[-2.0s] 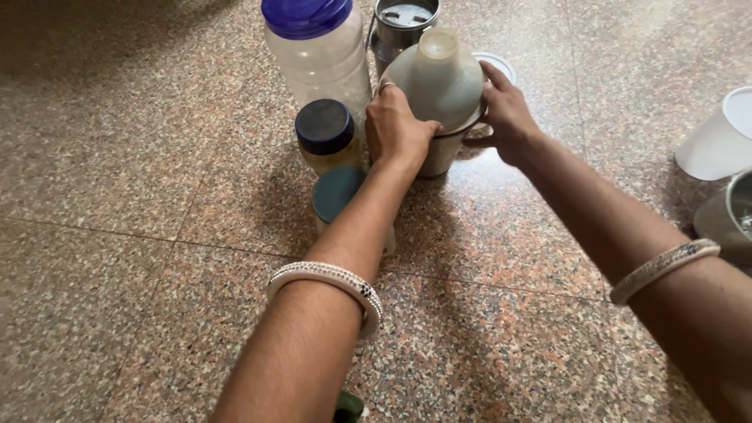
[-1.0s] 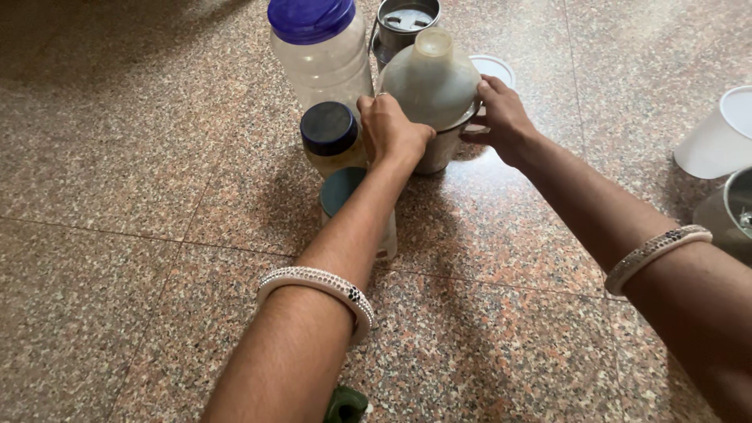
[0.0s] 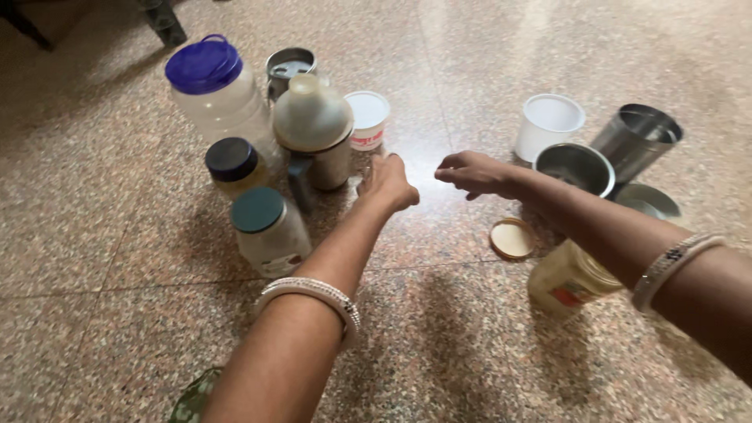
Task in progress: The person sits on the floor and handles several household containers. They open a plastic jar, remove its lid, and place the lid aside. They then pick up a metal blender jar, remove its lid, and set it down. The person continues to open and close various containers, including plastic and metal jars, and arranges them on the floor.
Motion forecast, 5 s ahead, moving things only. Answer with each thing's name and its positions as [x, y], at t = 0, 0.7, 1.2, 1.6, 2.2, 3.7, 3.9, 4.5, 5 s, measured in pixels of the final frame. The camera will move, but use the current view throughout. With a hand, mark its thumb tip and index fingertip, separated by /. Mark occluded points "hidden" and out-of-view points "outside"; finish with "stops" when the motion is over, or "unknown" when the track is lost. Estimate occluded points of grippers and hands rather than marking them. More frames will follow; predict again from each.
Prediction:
small steel grinder jar with blades: [571, 176] [571, 176] [571, 176] [558, 184] [554, 192] [477, 242] [489, 239] [503, 239] [503, 247]
open yellowish jar with label: [572, 277] [572, 277] [572, 277] [572, 277] [572, 277] [572, 277] [572, 277] [582, 278] [557, 185]
left hand: [418, 200]/[396, 172] [546, 208]/[514, 176] [569, 217]/[544, 190] [550, 199]/[513, 188] [531, 200]/[524, 205] [450, 249]/[441, 246] [462, 244]/[452, 242] [496, 251]/[465, 208] [533, 210]/[504, 179]
right hand: [436, 174]/[438, 175] [590, 166]/[582, 163] [620, 196]/[611, 192] [598, 194]/[613, 188] [593, 196]/[590, 182] [509, 252]/[526, 247] [518, 249]/[533, 240] [588, 304]/[560, 226] [575, 208]/[570, 142]

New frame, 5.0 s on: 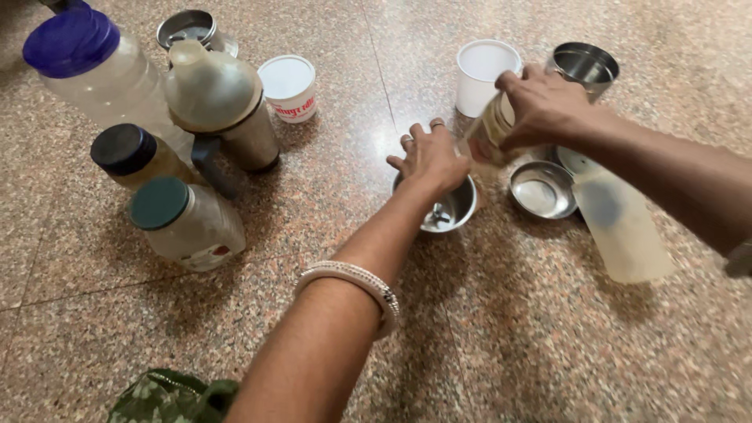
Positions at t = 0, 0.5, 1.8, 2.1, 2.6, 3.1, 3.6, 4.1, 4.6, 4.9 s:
small steel grinder jar with blades: [442, 204] [442, 204] [452, 210] [450, 213] [451, 229] [445, 217] [445, 217] [445, 217] [451, 215] [461, 220]
open yellowish jar with label: [493, 132] [472, 109] [479, 109] stops
left hand: [464, 162]/[437, 129] [444, 163]/[427, 136] [426, 219]/[407, 192] [423, 208]/[409, 189] [418, 228]/[409, 220] [417, 221]/[406, 189] [413, 215]/[408, 182] [403, 220]/[408, 188] [419, 214]/[416, 181] [438, 206]/[442, 174]
right hand: [509, 155]/[503, 82] [473, 118]/[465, 47] [478, 228]/[477, 204] [463, 207]/[460, 179] [488, 223]/[487, 189] [469, 229]/[453, 197] [471, 243]/[454, 208] [468, 239]/[473, 229] [480, 240]/[458, 232] [512, 205]/[488, 200]

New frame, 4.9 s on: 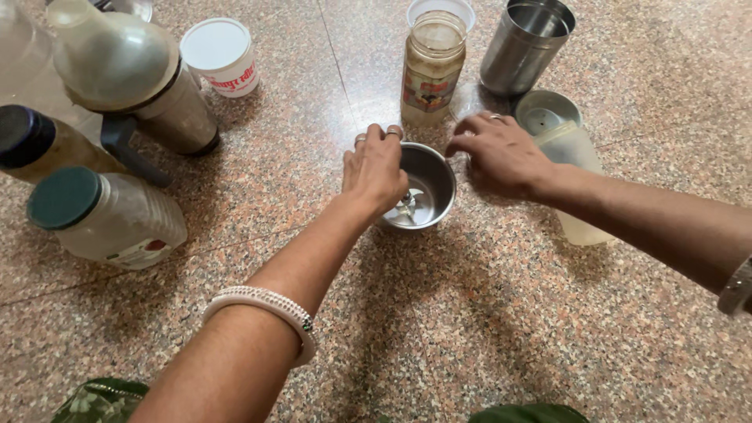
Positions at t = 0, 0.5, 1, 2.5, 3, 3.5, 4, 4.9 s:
left hand: [393, 173]/[394, 136] [452, 162]/[434, 137] [476, 168]/[474, 118] [484, 141]/[468, 107] [530, 168]/[528, 112] [570, 122]/[543, 84] [519, 101]/[499, 61] [423, 150]/[408, 145]
right hand: [470, 165]/[445, 162] [487, 177]/[470, 166] [499, 188]/[482, 180] [544, 126]/[539, 76] [614, 167]/[609, 115] [628, 125]/[619, 95] [579, 98]/[579, 89] [446, 184]/[427, 154]

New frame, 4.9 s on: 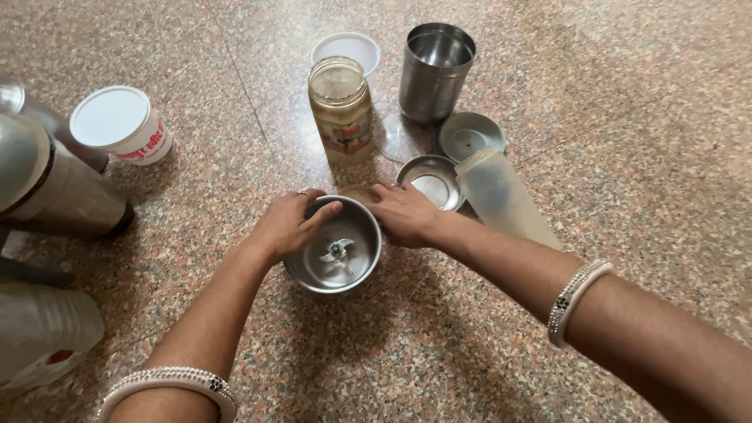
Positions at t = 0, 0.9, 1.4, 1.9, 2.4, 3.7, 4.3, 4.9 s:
open yellowish jar with label: [342, 113] [342, 113] [342, 113] [345, 133] [336, 124] stops
small tan jar lid: [358, 193] [353, 184] [384, 203] stops
left hand: [340, 207]/[329, 198] [295, 226]/[304, 215] [326, 187]/[306, 179] [342, 177]/[300, 121] [338, 175]/[298, 109] [410, 133]/[411, 71] [414, 132]/[418, 63] [354, 44]/[335, 43]
right hand: [377, 231]/[353, 203] [364, 196]/[365, 193] [380, 167]/[380, 144] [375, 154]/[371, 125] [352, 139]/[354, 113] [439, 98]/[436, 102] [434, 87]/[427, 63] [369, 90]/[355, 71]

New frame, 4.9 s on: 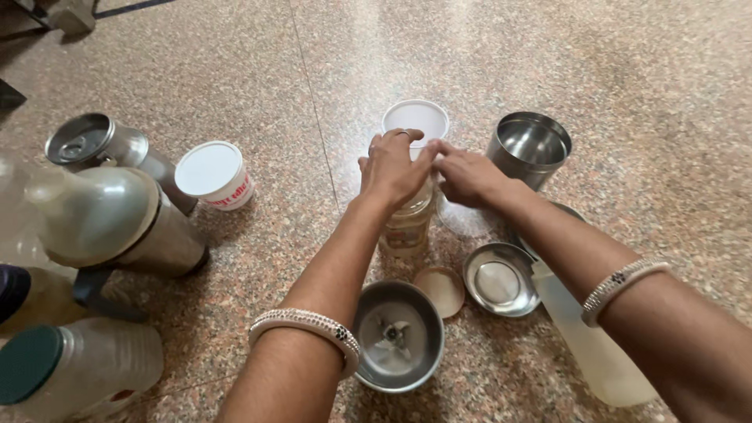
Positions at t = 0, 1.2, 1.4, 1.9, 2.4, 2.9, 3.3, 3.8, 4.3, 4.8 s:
frosted plastic bottle: [593, 337] [593, 337] [593, 337] [602, 341] [581, 290] [497, 245] [491, 260] [481, 244] [475, 218] [475, 218]
left hand: [439, 146]/[418, 137] [429, 137]/[404, 132] [442, 155]/[430, 133] [515, 308]/[532, 277] [530, 348]/[523, 267] [508, 265]/[488, 196] [510, 294]/[496, 219] [510, 330]/[510, 246] [511, 294]/[512, 225] [534, 302]/[538, 244]
right hand: [443, 179]/[432, 158] [454, 193]/[441, 177] [480, 200]/[467, 186] [589, 322]/[606, 249] [563, 306]/[614, 247] [530, 253]/[554, 183] [549, 264]/[560, 207] [534, 319]/[546, 316] [584, 265]/[585, 223] [609, 306]/[599, 285]

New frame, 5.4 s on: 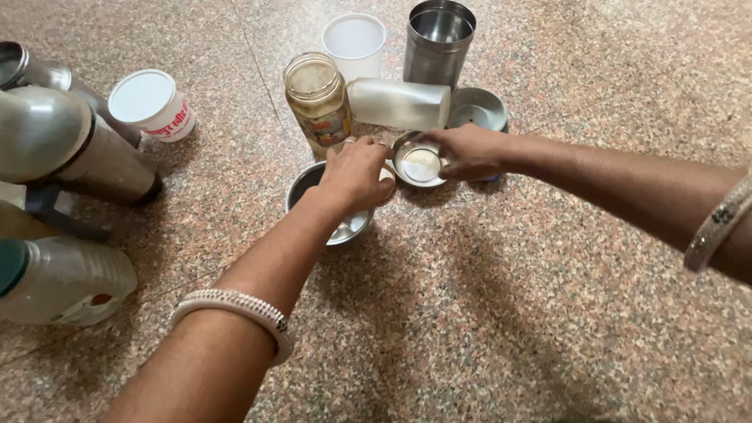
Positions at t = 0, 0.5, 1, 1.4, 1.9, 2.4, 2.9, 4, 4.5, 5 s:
grey grinder jar lid: [477, 112] [477, 112] [477, 112] [493, 121] [506, 116] [482, 99] [411, 129] [345, 202] [326, 175] [340, 169]
left hand: [387, 185]/[389, 157] [444, 169]/[447, 150] [468, 135]/[480, 112] [482, 147]/[484, 119] [488, 171]/[490, 127] [458, 175]/[459, 88] [413, 203]/[392, 71] [355, 258]/[340, 166] [339, 234]/[310, 137] [331, 168]/[296, 124]
right hand: [442, 174]/[423, 136] [501, 166]/[485, 152] [528, 130]/[499, 110] [525, 146]/[514, 121] [534, 139]/[528, 129] [504, 99]/[505, 102] [439, 88]/[426, 113] [366, 177]/[365, 172] [356, 142]/[355, 143] [366, 172]/[359, 154]

